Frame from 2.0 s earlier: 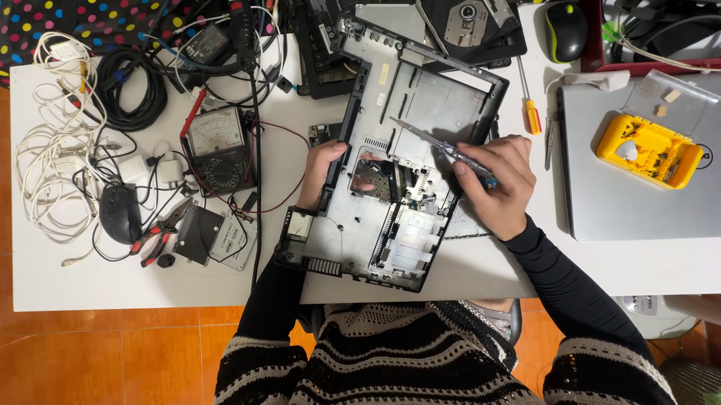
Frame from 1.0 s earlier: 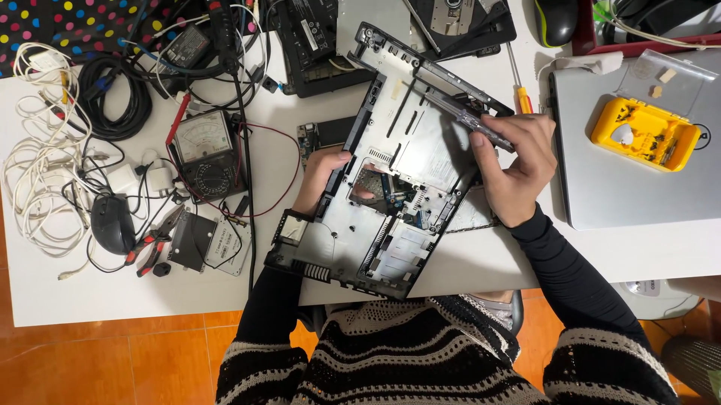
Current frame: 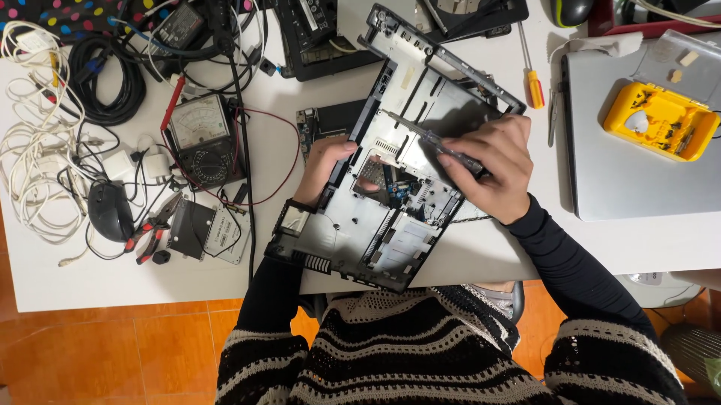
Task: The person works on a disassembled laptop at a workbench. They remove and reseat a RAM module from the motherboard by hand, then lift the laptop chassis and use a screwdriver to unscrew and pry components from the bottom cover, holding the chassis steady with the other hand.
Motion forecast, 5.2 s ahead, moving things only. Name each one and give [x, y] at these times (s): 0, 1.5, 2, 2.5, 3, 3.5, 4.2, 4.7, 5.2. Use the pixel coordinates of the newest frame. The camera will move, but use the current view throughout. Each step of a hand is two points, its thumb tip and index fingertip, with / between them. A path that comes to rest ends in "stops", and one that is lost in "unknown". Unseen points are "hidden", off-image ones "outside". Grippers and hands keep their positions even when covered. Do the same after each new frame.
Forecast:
black and gray laptop bottom cover: [400, 155] [390, 133] [377, 123] [347, 113] [332, 102] [330, 103] [334, 100] stops
clear-handled screwdriver: [435, 143] [389, 217] [395, 212] [444, 137] [467, 114] [455, 118] [458, 115] stops
left hand: [352, 145]/[375, 150] [330, 123]/[364, 121] [308, 119]/[342, 114] [273, 114]/[309, 102] [255, 105]/[286, 92] [261, 107]/[294, 98] [265, 103]/[298, 92] [264, 102]/[299, 91] [270, 101]/[305, 92]
right hand: [442, 157]/[451, 143] [402, 231]/[398, 220] [409, 229]/[409, 217] [454, 150]/[462, 137] [478, 125]/[486, 113] [464, 132]/[471, 115] [468, 130]/[474, 114] stops

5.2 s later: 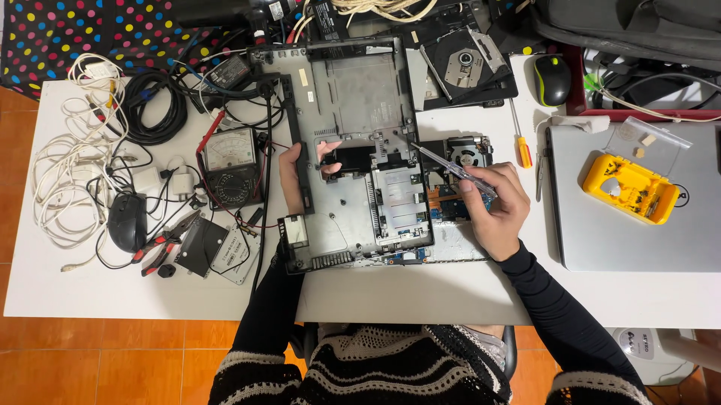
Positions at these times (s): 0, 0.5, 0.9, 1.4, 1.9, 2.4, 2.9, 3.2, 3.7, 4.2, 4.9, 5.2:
black and gray laptop bottom cover: [353, 152] [352, 153] [353, 152] [354, 150] [335, 144] [320, 135] [350, 127] [353, 138] [271, 122] [291, 111] [323, 113] [335, 137]
clear-handled screwdriver: [455, 170] [454, 170] [455, 170] [456, 168] [461, 167] [474, 152] [481, 114] [384, 137] [533, 142] [501, 179] stops
left hand: [295, 145]/[325, 142] [296, 146]/[325, 142] [296, 146]/[326, 143] [296, 144]/[326, 141] [275, 142]/[302, 136] [257, 146]/[280, 133] [283, 146]/[323, 125] [296, 153]/[322, 124] [234, 145]/[255, 116] [243, 140]/[282, 108] [270, 148]/[303, 123] [278, 161]/[299, 134]
right hand: [463, 182]/[468, 170] [463, 182]/[468, 170] [463, 182]/[468, 169] [465, 182]/[469, 169] [468, 177]/[475, 165] [484, 167]/[487, 146] [503, 150]/[510, 120] [424, 162]/[428, 128] [550, 157]/[561, 136] [507, 183]/[514, 170] [520, 201]/[517, 188] [529, 206]/[525, 193]

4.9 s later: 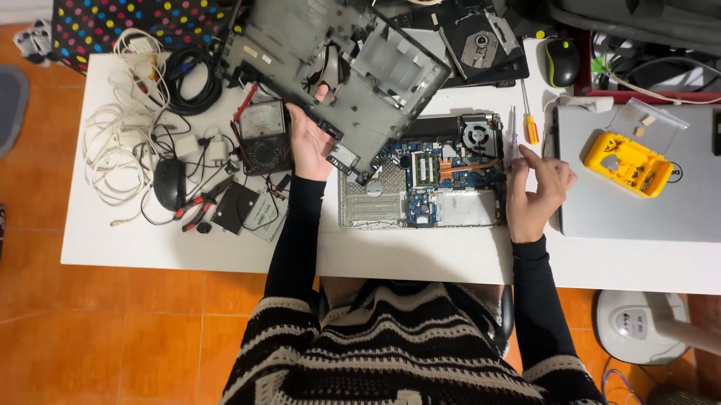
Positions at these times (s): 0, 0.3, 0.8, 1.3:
black and gray laptop bottom cover: [338, 73] [348, 96] [404, 156] [449, 154]
left hand: [287, 105]/[318, 84] [294, 115]/[314, 93] [338, 150]/[362, 149] [360, 140]/[383, 112]
right hand: [521, 160]/[519, 148] [530, 165]/[526, 153] [492, 177]/[543, 136] [488, 193]/[485, 176]

